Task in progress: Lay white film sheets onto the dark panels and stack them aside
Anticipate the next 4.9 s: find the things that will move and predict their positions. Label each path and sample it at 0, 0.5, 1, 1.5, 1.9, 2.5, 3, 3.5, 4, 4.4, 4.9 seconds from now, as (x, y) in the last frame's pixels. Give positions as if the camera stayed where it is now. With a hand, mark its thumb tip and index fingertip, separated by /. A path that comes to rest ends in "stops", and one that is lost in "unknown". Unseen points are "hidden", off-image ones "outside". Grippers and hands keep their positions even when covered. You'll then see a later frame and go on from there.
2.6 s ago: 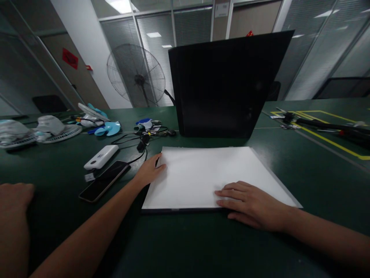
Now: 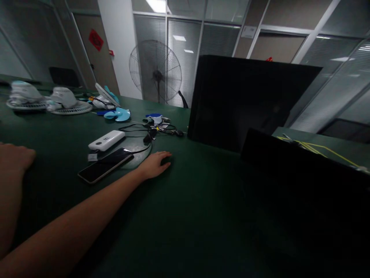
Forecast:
dark glossy panel: hidden hidden hidden hidden (210, 180) (220, 183) stops
translucent film sheet: hidden hidden hidden (351, 198) (351, 198) (322, 186) (324, 183) (274, 197) (221, 182) (222, 182) (218, 182)
left hand: (171, 163)/(173, 155) (172, 164)/(174, 156) (173, 163)/(175, 155) (171, 151)/(174, 153) (176, 168)/(178, 159) (174, 160)/(170, 153) (171, 160)/(170, 154) (174, 160)/(173, 154) (174, 161)/(171, 151) stops

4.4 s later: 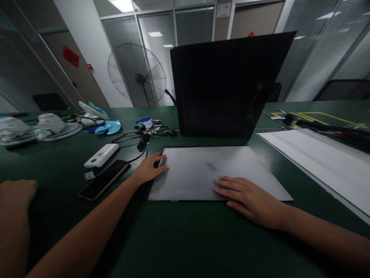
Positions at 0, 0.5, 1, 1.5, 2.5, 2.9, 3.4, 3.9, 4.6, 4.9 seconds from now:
translucent film sheet: (324, 161) (324, 161) (318, 155) (308, 148) (218, 178) (213, 174) (215, 170) (212, 173) stops
opaque white sheet: hidden hidden hidden hidden (327, 161) (327, 161) (327, 161) (327, 161) (326, 155) (321, 154)
right hand: (231, 205)/(215, 190) (287, 155)/(294, 153) (283, 157)/(288, 154) (285, 148)/(288, 150) (227, 212)/(213, 195) (235, 204)/(218, 189) (231, 201)/(216, 185) (248, 170)/(240, 156) (292, 152)/(298, 159) (291, 149)/(298, 155)

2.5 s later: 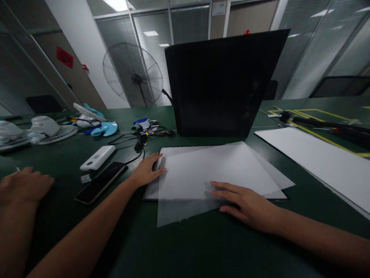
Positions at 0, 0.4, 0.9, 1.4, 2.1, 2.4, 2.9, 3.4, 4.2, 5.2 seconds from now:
translucent film sheet: (214, 178) (209, 174) (212, 170) (209, 172) (208, 172) (208, 172) (208, 172) (208, 172) hidden hidden
opaque white sheet: (321, 158) (321, 158) (321, 158) (321, 158) (320, 152) (316, 151) (296, 156) (231, 169) (206, 171) (209, 170)
translucent film sheet: hidden hidden hidden hidden hidden hidden (307, 156) (307, 156) (307, 156) (242, 164)
left hand: (166, 168)/(162, 155) (160, 161)/(159, 155) (163, 166)/(161, 156) (162, 164)/(162, 157) (161, 165)/(163, 158) (160, 165)/(162, 158) (160, 164)/(161, 157) (162, 162)/(163, 158) (159, 164)/(161, 156) (161, 161)/(161, 157)
right hand: (224, 211)/(210, 195) (232, 203)/(215, 189) (227, 200)/(213, 184) (244, 168)/(237, 155) (287, 150)/(293, 156) (287, 147)/(294, 152) (266, 154)/(263, 146) (233, 197)/(219, 192) (276, 152)/(289, 140) (235, 190)/(222, 183)

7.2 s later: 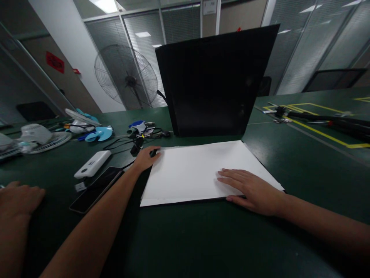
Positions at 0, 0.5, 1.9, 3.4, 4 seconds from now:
right hand: (230, 200)/(217, 180) (234, 201)/(219, 185) (234, 200)/(219, 185) (234, 202)/(224, 195) (250, 192)/(237, 185)

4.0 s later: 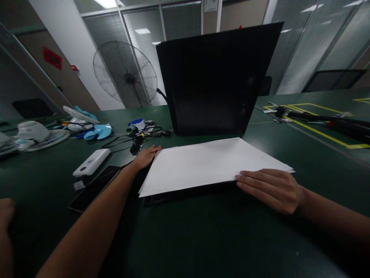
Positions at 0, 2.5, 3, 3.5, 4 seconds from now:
left hand: (156, 152)/(162, 148) (161, 156)/(164, 150) (161, 156)/(164, 150) (161, 154)/(164, 150) (162, 158)/(162, 149)

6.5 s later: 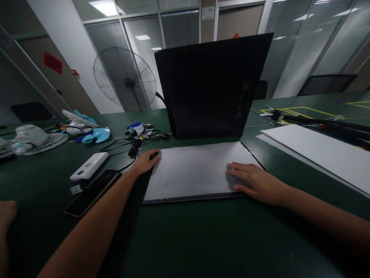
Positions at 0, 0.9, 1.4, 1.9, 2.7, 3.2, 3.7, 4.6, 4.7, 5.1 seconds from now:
opaque white sheet: (321, 151) (323, 151) (324, 149) (227, 163) (206, 172) (204, 176) (206, 171) stops
translucent film sheet: hidden hidden (324, 153) (324, 153) (324, 153) (324, 153) (324, 153) (324, 153) (323, 151) (313, 151)
right hand: (235, 188)/(226, 172) (290, 150)/(296, 150) (288, 141)/(291, 142) (239, 190)/(226, 186) (231, 193)/(223, 172) (231, 200)/(219, 178) (231, 198)/(220, 176) unknown

